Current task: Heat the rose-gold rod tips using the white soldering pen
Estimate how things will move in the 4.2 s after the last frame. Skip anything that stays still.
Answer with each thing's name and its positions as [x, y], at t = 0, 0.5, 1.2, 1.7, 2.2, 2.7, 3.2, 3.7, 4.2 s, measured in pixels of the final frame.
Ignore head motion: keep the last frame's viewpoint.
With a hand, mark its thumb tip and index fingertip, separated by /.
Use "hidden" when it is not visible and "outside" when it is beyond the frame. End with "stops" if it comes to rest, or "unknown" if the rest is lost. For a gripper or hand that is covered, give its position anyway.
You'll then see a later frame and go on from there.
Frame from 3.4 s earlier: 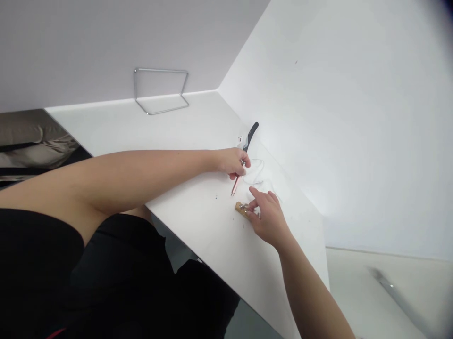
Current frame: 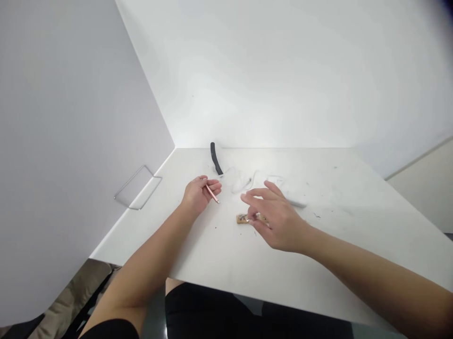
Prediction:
rose-gold rod: [211, 192] [229, 200] [239, 197] [244, 206] [238, 195] [233, 189] [231, 187] [236, 192] [236, 193]
nail tip on small metal stand: hidden [248, 213] [261, 198] [268, 197] [255, 185] [249, 182] [249, 182] [253, 189] [254, 191]
white pen with UV light: [295, 204] [295, 204] hidden hidden hidden [281, 198] [282, 193] [275, 199] [275, 198]
left hand: [208, 181]/[207, 178] [220, 186]/[221, 189] [234, 194]/[233, 197] [241, 209]/[244, 210] [233, 198]/[234, 197] [229, 192]/[230, 188] [228, 192]/[229, 186] [233, 195]/[236, 189] [233, 195]/[236, 190]
right hand: [258, 216]/[242, 200] [255, 216]/[252, 202] [265, 200]/[266, 188] [267, 202]/[267, 183] [281, 194]/[281, 172] [283, 200]/[280, 190] [285, 196]/[280, 187] [278, 203]/[273, 193] [278, 203]/[274, 192]

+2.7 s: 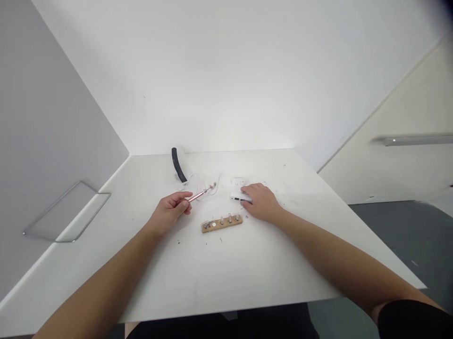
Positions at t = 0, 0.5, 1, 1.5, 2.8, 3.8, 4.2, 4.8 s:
nail tip on small metal stand: [210, 187] [211, 187] [216, 194] [217, 195] [217, 195] [218, 195] [217, 192] [219, 196]

